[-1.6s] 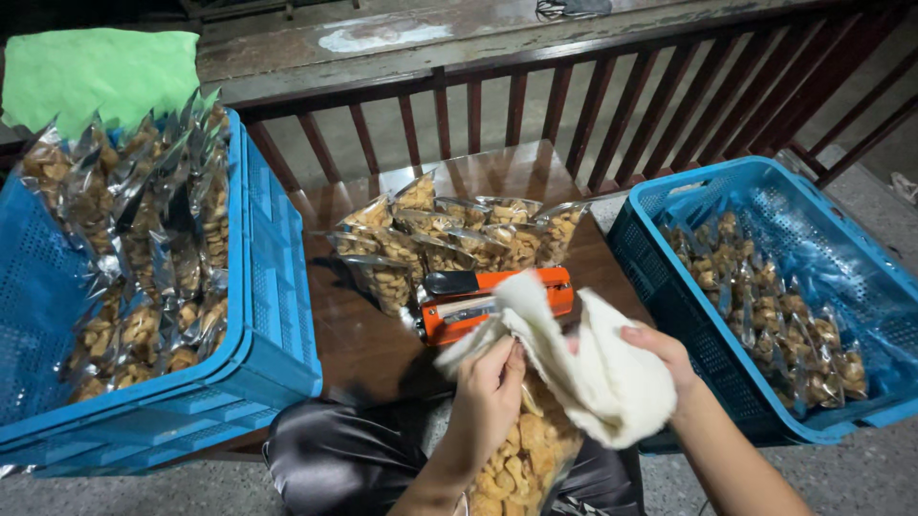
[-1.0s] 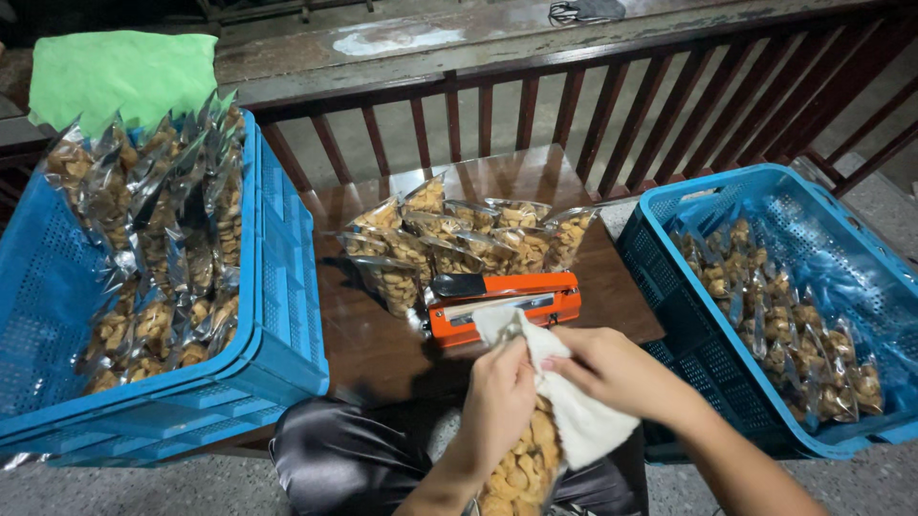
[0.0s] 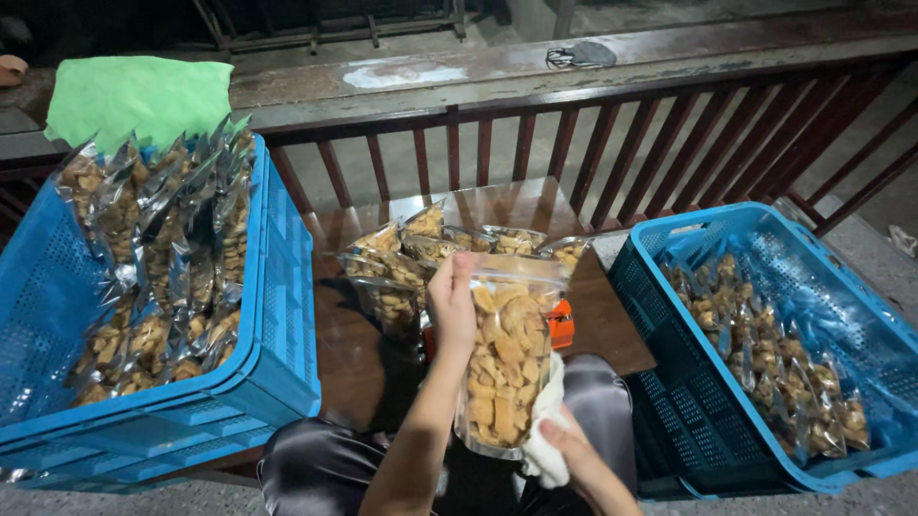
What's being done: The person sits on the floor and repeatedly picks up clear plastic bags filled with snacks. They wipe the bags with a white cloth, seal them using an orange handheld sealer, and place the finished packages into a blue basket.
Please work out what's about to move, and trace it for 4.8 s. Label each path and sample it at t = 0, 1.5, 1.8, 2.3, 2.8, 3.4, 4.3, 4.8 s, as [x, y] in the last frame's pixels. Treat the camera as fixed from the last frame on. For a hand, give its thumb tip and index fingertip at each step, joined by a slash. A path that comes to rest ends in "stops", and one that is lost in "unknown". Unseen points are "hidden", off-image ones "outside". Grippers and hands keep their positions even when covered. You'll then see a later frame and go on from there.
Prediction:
white cloth: [548, 430] [528, 362] [551, 380] [520, 372] [474, 372] [443, 400] [473, 394] [486, 382]
clear snack bag with foil back: [506, 354] [453, 298] [479, 312] [506, 318] [429, 309] [399, 345] [395, 300] [392, 295]
left hand: [463, 258]/[481, 262] [438, 316]/[457, 285] [443, 315]/[454, 291] [494, 369]/[488, 310] [427, 320]/[393, 294] [412, 366]/[382, 339] [403, 307]/[381, 290] [407, 310]/[362, 299]
right hand: [548, 416]/[533, 384] [507, 397]/[561, 337] [559, 380]/[543, 360] [504, 374]/[550, 305] [460, 389]/[470, 357] [433, 384]/[440, 353] [478, 387]/[473, 369] [493, 396]/[492, 352]

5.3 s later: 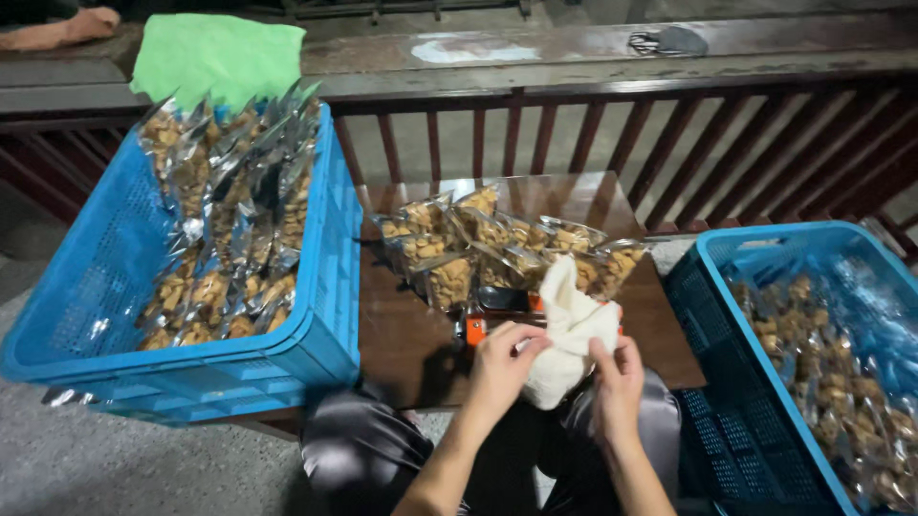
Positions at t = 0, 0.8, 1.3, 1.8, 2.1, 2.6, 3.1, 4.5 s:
white cloth: [568, 333] [578, 390] [489, 337] [515, 324] [540, 351] [621, 389] [683, 418] [619, 443]
clear snack bag with foil back: hidden hidden hidden [246, 177] [221, 191] [522, 436] [550, 456] [559, 465]
left hand: [544, 346]/[542, 336] [599, 344]/[582, 331] [369, 209]/[347, 201] [228, 184]/[229, 176] [170, 173]/[166, 156] [516, 334]/[521, 338] [566, 369]/[556, 372] [571, 377]/[574, 381]
right hand: [596, 348]/[601, 340] [640, 329]/[617, 326] [493, 296]/[478, 304] [484, 300]/[472, 313] [516, 328]/[506, 344] [602, 382]/[593, 367] [638, 420]/[647, 393] [620, 428]/[614, 387]

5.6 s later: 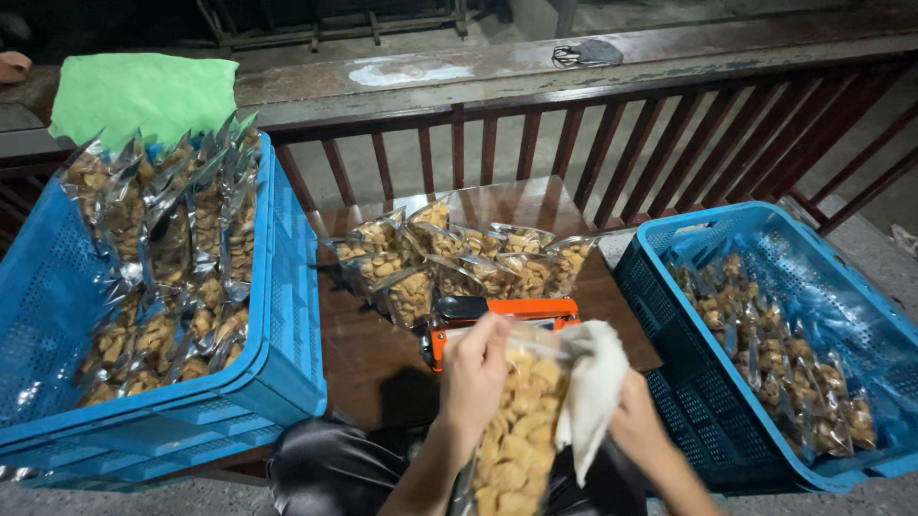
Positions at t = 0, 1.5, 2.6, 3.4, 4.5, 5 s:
white cloth: [591, 384] [509, 393] [507, 392] [546, 309] [457, 381] [422, 362]
clear snack bag with foil back: [516, 423] [454, 297] [479, 342] [473, 383] [395, 310] [388, 312]
left hand: [505, 321]/[507, 323] [426, 312]/[454, 304] [483, 349]/[480, 309] [452, 329]/[468, 314] [379, 297]/[361, 284] [391, 322]/[387, 316]
right hand: [580, 389]/[584, 350] [514, 404]/[541, 347] [497, 372]/[524, 316] [560, 329]/[564, 284] [481, 349]/[468, 346] [444, 351]/[440, 311]

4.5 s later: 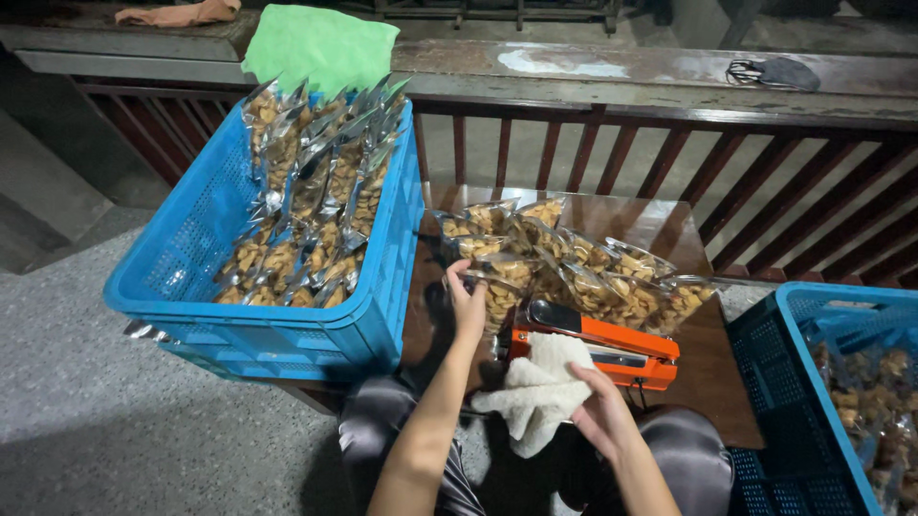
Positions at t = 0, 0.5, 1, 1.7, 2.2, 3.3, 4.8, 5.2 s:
white cloth: [542, 390] [518, 362] [515, 340] [562, 362] [601, 447] [575, 425] [611, 414] [608, 363]
clear snack bag with foil back: hidden hidden hidden [415, 238] [539, 478] [542, 497] [546, 458] [554, 427]
left hand: [483, 282]/[469, 264] [500, 313]/[497, 306] [401, 181]/[388, 165] [367, 193]/[364, 183] [566, 388]/[550, 385] [550, 394]/[558, 381] [559, 363]/[568, 361] [572, 334]/[581, 336]
right hand: [577, 366]/[562, 358] [543, 357]/[547, 316] [556, 313]/[533, 301] [555, 344]/[543, 323] [602, 425]/[589, 408] [593, 425]/[564, 401] [591, 382]/[591, 361] [614, 364]/[611, 340]

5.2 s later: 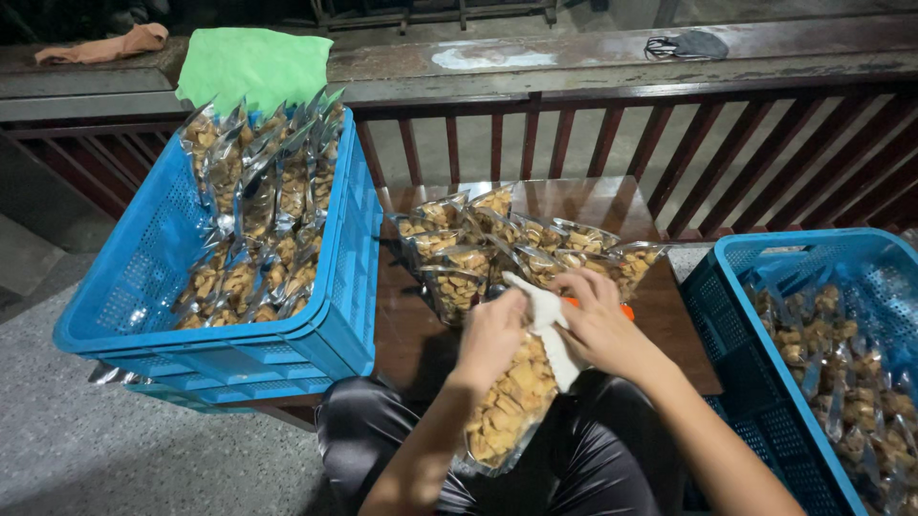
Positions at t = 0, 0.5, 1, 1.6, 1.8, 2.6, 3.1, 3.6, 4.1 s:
white cloth: [549, 327] [574, 300] [547, 367] [520, 293] [519, 328] [516, 322] [514, 352] [551, 360] [509, 364]
clear snack bag with foil back: [509, 394] [519, 358] [532, 307] [499, 311] [479, 269] [524, 275] [503, 264] [473, 300] [450, 316]
left hand: [515, 306]/[525, 307] [500, 268]/[501, 278] [526, 297]/[507, 282] [515, 316]/[506, 284] [475, 280]/[479, 269] [485, 285]/[538, 272] [480, 277]/[504, 255] [463, 278]/[474, 250] [436, 302]/[428, 287]
right hand: [555, 327]/[550, 305] [575, 301]/[566, 287] [552, 341]/[544, 319] [529, 310]/[540, 265] [515, 346]/[541, 302] [519, 361]/[520, 310] [513, 342]/[553, 293] [533, 300]/[535, 251] [470, 294]/[481, 285]

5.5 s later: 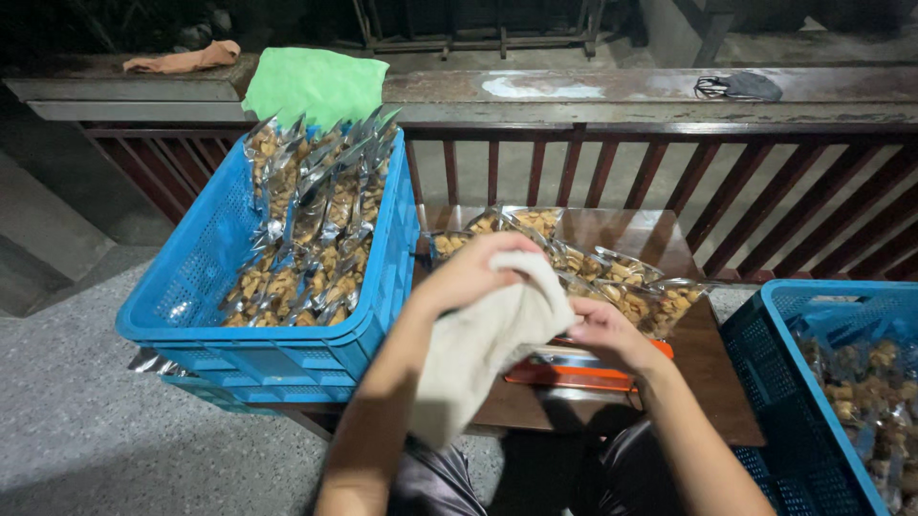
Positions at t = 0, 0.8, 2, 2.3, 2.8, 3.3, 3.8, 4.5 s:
white cloth: [485, 341] [504, 303] [637, 440] [639, 421] [602, 426] [609, 459] [594, 398] [622, 336]
clear snack bag with foil back: hidden [317, 192] [566, 468] [572, 470] [563, 476] [553, 486] [549, 452] [541, 404]
left hand: [518, 281]/[535, 256] [300, 195]/[302, 193] [566, 383]/[570, 391] [575, 385]/[576, 386] [573, 397]/[578, 390] [569, 381]/[583, 387] [569, 343]/[577, 348] [557, 321]/[559, 320]
right hand: [569, 331]/[539, 303] [506, 282]/[494, 263] [610, 419]/[599, 420] [628, 422]/[621, 405] [605, 420]/[611, 390] [605, 429]/[575, 388] [612, 384]/[600, 353] [656, 329]/[645, 304]

